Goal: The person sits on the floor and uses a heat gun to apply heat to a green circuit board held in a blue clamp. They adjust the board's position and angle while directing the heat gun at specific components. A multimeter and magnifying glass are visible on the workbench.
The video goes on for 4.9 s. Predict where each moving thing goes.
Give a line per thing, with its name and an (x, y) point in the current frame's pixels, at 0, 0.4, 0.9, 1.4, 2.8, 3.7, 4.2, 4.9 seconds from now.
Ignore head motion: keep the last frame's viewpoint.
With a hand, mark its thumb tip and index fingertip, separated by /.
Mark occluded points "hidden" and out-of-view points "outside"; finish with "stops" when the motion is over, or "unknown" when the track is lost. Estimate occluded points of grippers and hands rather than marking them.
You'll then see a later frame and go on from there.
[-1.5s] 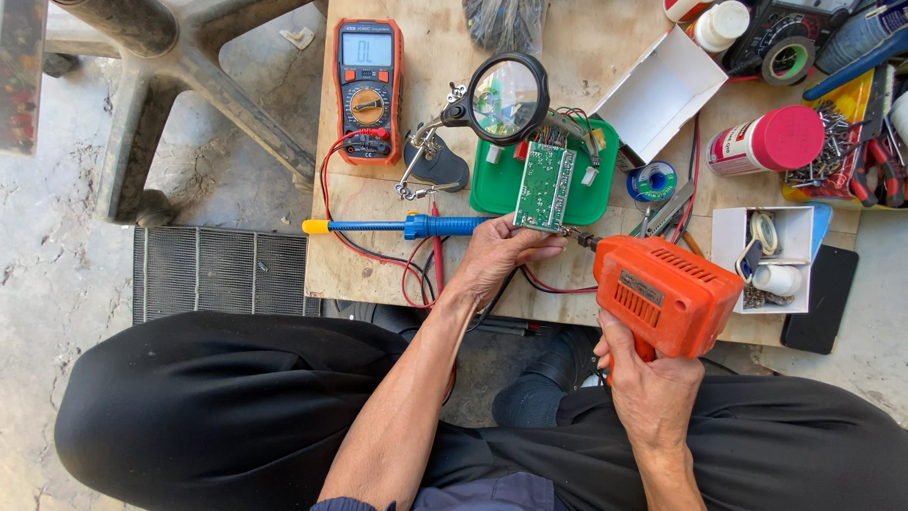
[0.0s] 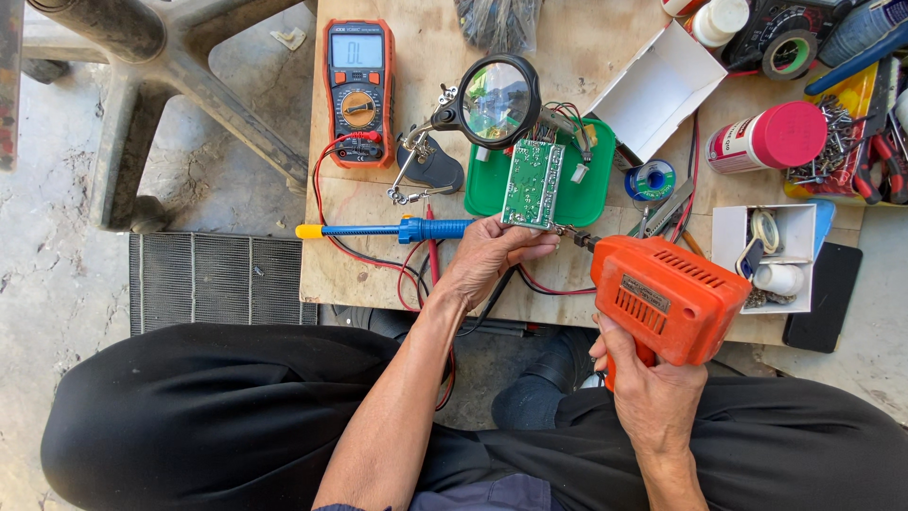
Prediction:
orange soldering gun: (665, 295) (658, 293) (660, 295) (657, 295) (657, 294) (675, 263) (664, 265) (659, 262)
right hand: (607, 316)/(604, 317) (601, 315)/(603, 326) (602, 316)/(605, 330) (599, 314)/(601, 329) (603, 318)/(606, 328) (637, 304)/(653, 291) (623, 312)/(639, 292) (621, 307)/(636, 283)

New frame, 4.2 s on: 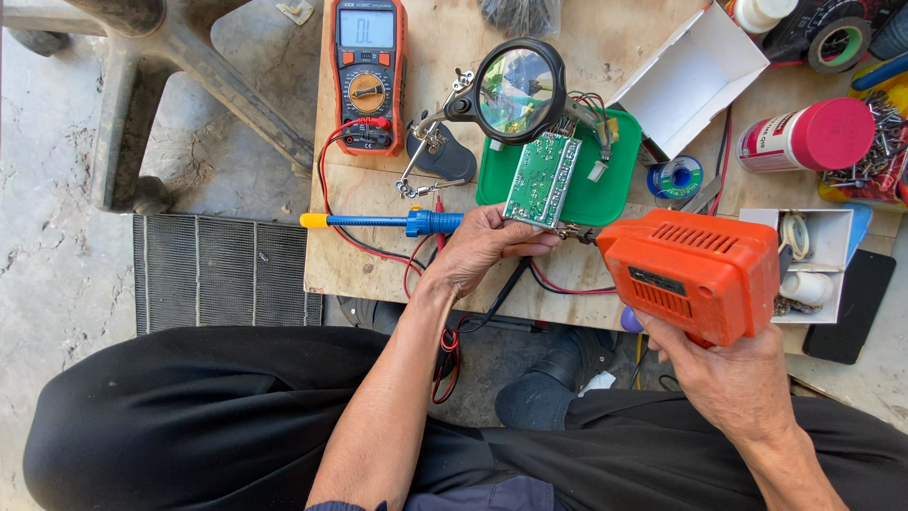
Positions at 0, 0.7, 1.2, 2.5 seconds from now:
right hand: (642, 321)/(660, 300) (640, 316)/(658, 292) (647, 311)/(653, 310) (644, 308)/(648, 318)

